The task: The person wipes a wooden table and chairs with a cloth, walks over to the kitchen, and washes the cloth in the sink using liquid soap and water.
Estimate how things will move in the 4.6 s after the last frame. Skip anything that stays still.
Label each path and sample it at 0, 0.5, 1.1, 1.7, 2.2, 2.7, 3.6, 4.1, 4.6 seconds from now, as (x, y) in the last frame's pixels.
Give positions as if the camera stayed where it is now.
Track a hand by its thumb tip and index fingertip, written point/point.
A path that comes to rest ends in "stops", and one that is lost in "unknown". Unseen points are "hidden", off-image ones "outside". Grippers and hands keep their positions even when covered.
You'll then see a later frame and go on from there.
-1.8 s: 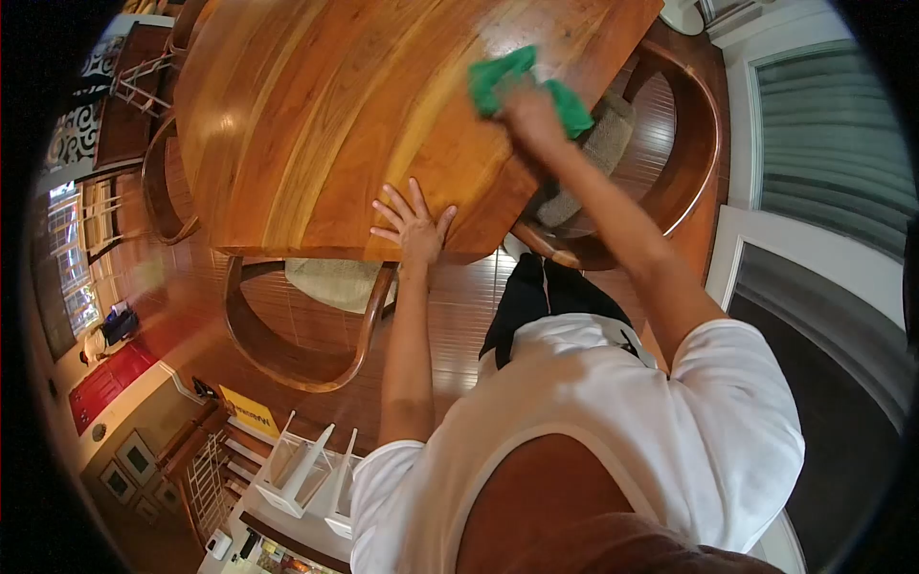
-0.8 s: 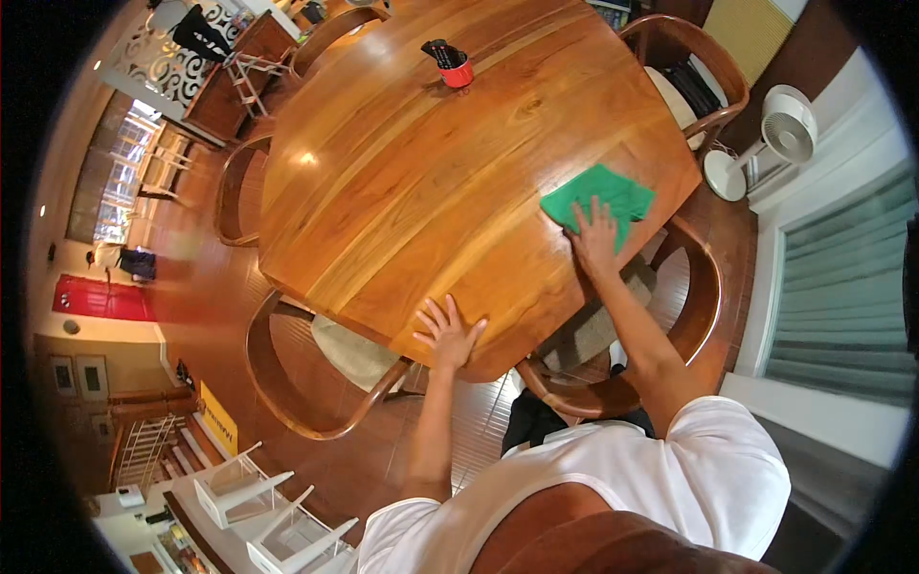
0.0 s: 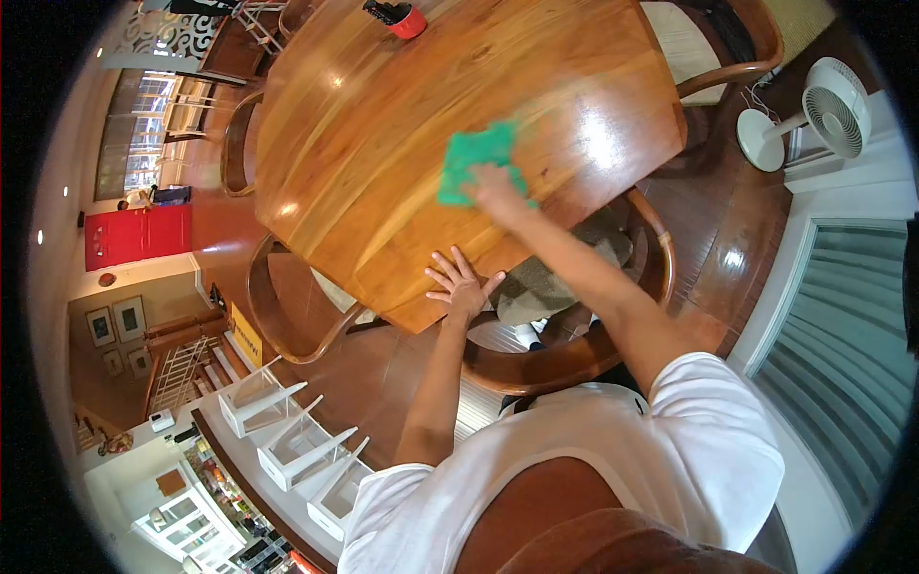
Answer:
green cleaning cloth: (480, 161) (626, 78) (691, 140) (642, 243) (515, 386) (644, 299) (662, 228) (670, 252) (696, 267)
left hand: (505, 276)/(451, 248) (505, 276)/(450, 249) (505, 278)/(452, 249) (501, 284)/(453, 253) (449, 361)/(440, 350) (447, 359)/(440, 346) (460, 350)/(451, 340) (505, 378)/(474, 364) (508, 379)/(483, 373)
right hand: (478, 187)/(478, 179) (617, 106)/(617, 86) (702, 158)/(694, 135) (643, 241)/(641, 209) (496, 383)/(501, 358) (632, 319)/(636, 310) (684, 214)/(685, 201) (674, 243)/(676, 215) (694, 286)/(697, 245)

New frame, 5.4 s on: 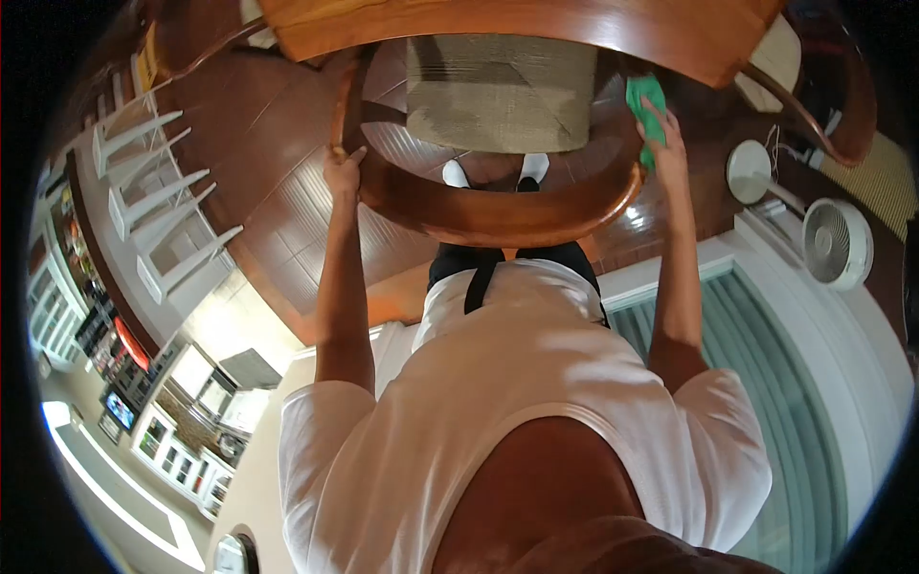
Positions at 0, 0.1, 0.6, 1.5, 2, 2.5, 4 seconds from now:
green cleaning cloth: (646, 112) (643, 124) (367, 188) (389, 65) (345, 124) (361, 231) (161, 154)
wooden chair with curved back and beige seat: (495, 129) (496, 125) (489, 120) (489, 120) (489, 120) (472, 123) (417, 114)
left hand: (365, 146)/(342, 140) (359, 143)/(338, 140) (316, 143)/(330, 126) (383, 234)/(408, 210) (423, 230)/(442, 219) (429, 254)/(429, 225) (237, 194)/(239, 176)
right hand: (641, 124)/(646, 100) (630, 142)/(630, 115) (352, 207)/(350, 163) (360, 54)/(380, 31) (331, 127)/(327, 82) (397, 246)/(347, 229) (152, 152)/(150, 130)

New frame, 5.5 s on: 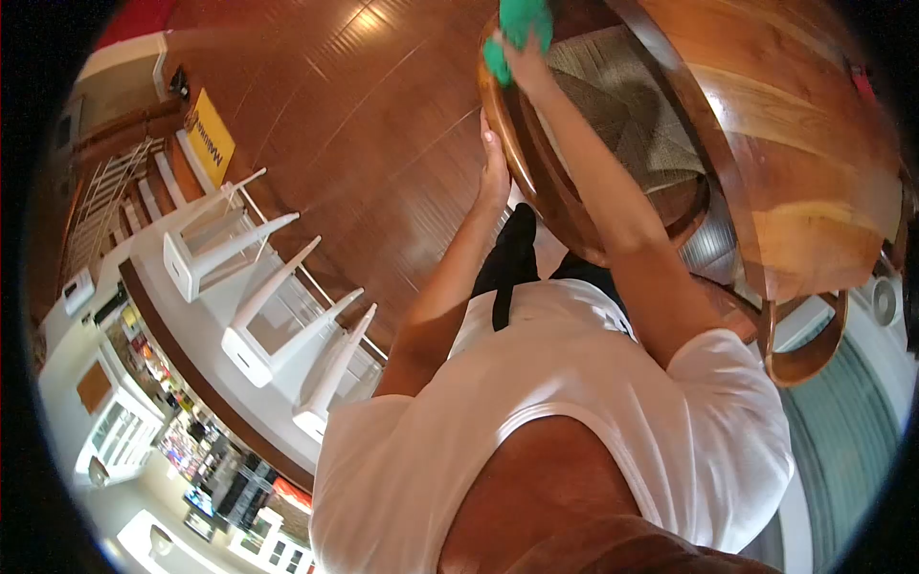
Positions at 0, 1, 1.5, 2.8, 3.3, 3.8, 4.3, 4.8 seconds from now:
green cleaning cloth: (520, 29) (678, 241) (673, 259) (438, 121) (428, 84) outside outside outside
left hand: (487, 129)/(490, 105) (535, 130)/(494, 99) (533, 130)/(499, 104) (392, 102)/(427, 93) (459, 90)/(461, 76) (529, 2)/outside (550, 0)/outside outside
right hand: (493, 41)/(534, 28) (670, 265)/(678, 240) (663, 251)/(671, 244) (421, 124)/(433, 113) (493, 168)/(511, 109) (502, 174)/(517, 109) (505, 173)/(523, 111) (507, 156)/(540, 124)

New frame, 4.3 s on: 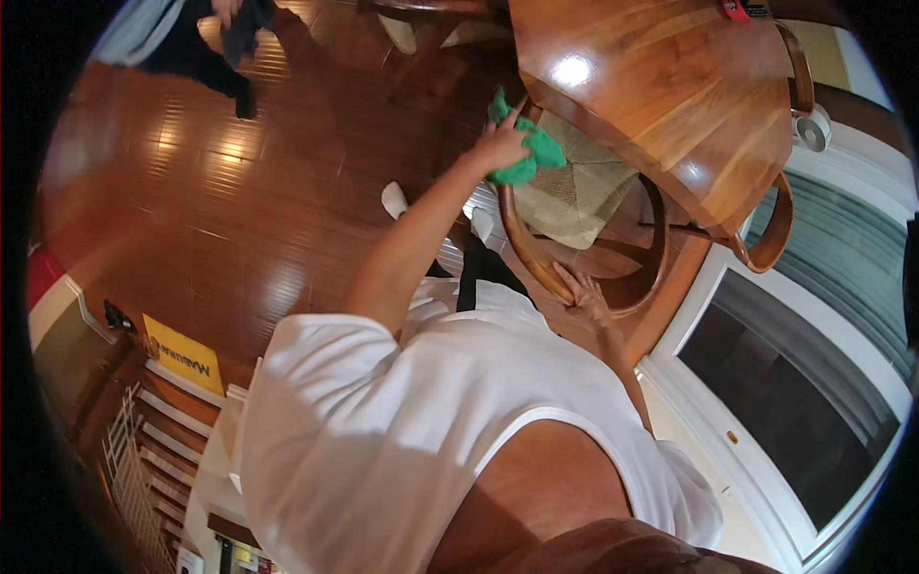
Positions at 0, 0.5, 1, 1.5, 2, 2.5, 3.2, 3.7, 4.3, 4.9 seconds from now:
green cleaning cloth: (523, 145) (427, 146) (408, 4) outside outside outside outside outside outside outside
left hand: (529, 155)/(527, 135) (428, 134)/(445, 106) outside outside unknown
right hand: (567, 311)/(556, 265) (559, 298)/(563, 259) (457, 6)/outside outside outside outside outside outside outside outside

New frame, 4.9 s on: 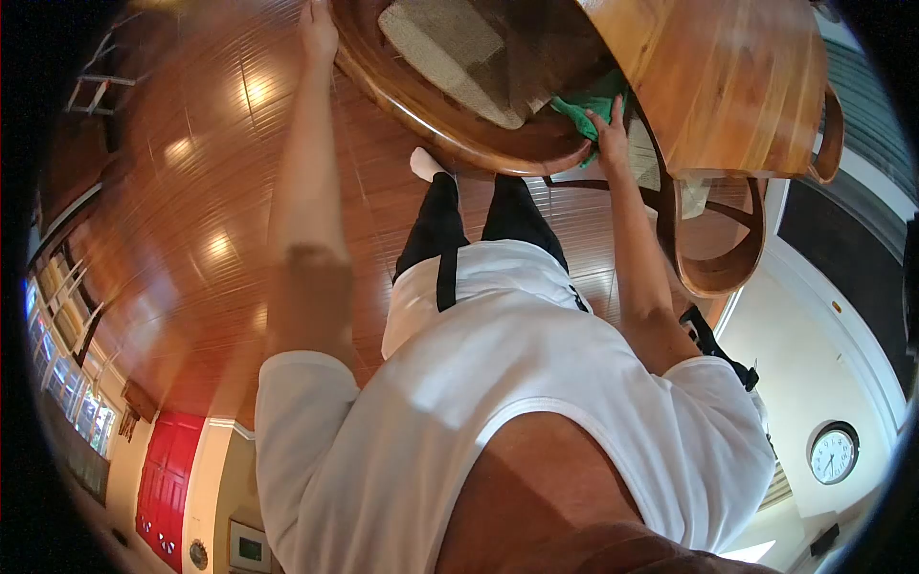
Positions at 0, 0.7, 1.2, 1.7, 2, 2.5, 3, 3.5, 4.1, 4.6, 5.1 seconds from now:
green cleaning cloth: (592, 109) (368, 198) (473, 171) (367, 82) (442, 160) (313, 32) outside outside outside outside outside
left hand: outside (272, 59)/(299, 36) (405, 159)/(445, 132) (301, 63)/(342, 41) (373, 117)/(411, 95) (281, 13)/outside outside outside outside outside outside
right hand: (589, 112)/(615, 98) (394, 190)/(375, 143) (421, 153)/(417, 104) (450, 173)/(435, 113) (461, 155)/(440, 115) (464, 162)/(437, 112) (460, 145)/(434, 92) (462, 141)/(438, 85) (471, 130)/(456, 90) (482, 134)/(465, 91) (480, 139)/(473, 95)

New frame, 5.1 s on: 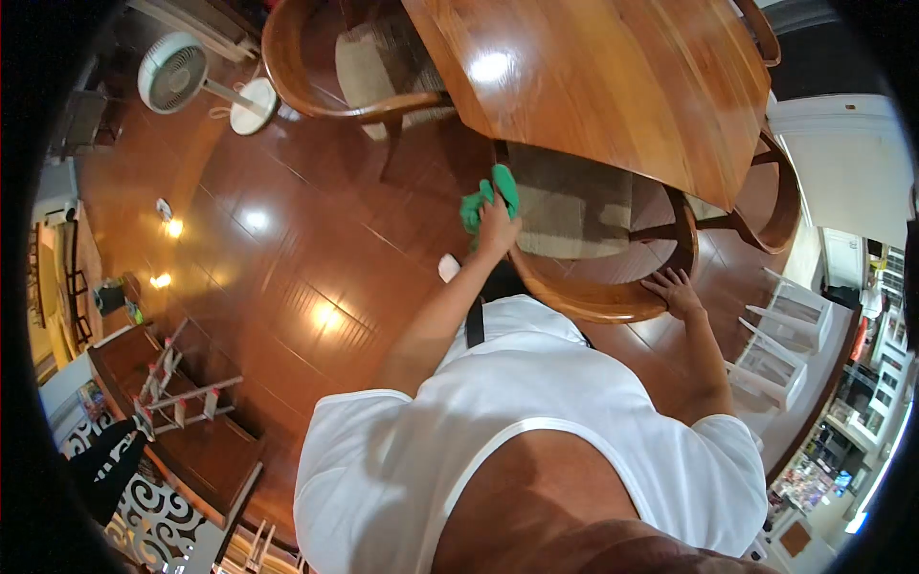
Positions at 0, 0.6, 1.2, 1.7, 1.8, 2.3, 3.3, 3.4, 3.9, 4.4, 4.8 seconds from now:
green cleaning cloth: (491, 201) (427, 169) (253, 42) (273, 82) (276, 82) (300, 9) (283, 40) (279, 60) (282, 18) (313, 85) (356, 78)
left hand: (519, 221)/(496, 185) (433, 149)/(444, 144) (210, 71)/(227, 67) (260, 15)/(260, 15) (261, 14)/(259, 14) (254, 16)/(255, 13) (249, 19)/(250, 16) (250, 20)/(251, 16) (253, 22)/(258, 16) (268, 19)/(267, 10) (274, 20)/(273, 6)
right hand: (664, 300)/(645, 281) (529, 197)/(523, 174) (250, 46)/(271, 16) (282, 99)/(276, 65) (283, 96)/(282, 67) (295, 10)/(296, 14) (278, 42)/(288, 47) (268, 59)/(281, 63) (281, 24)/(283, 32) (308, 90)/(325, 84) (331, 98)/(359, 73)

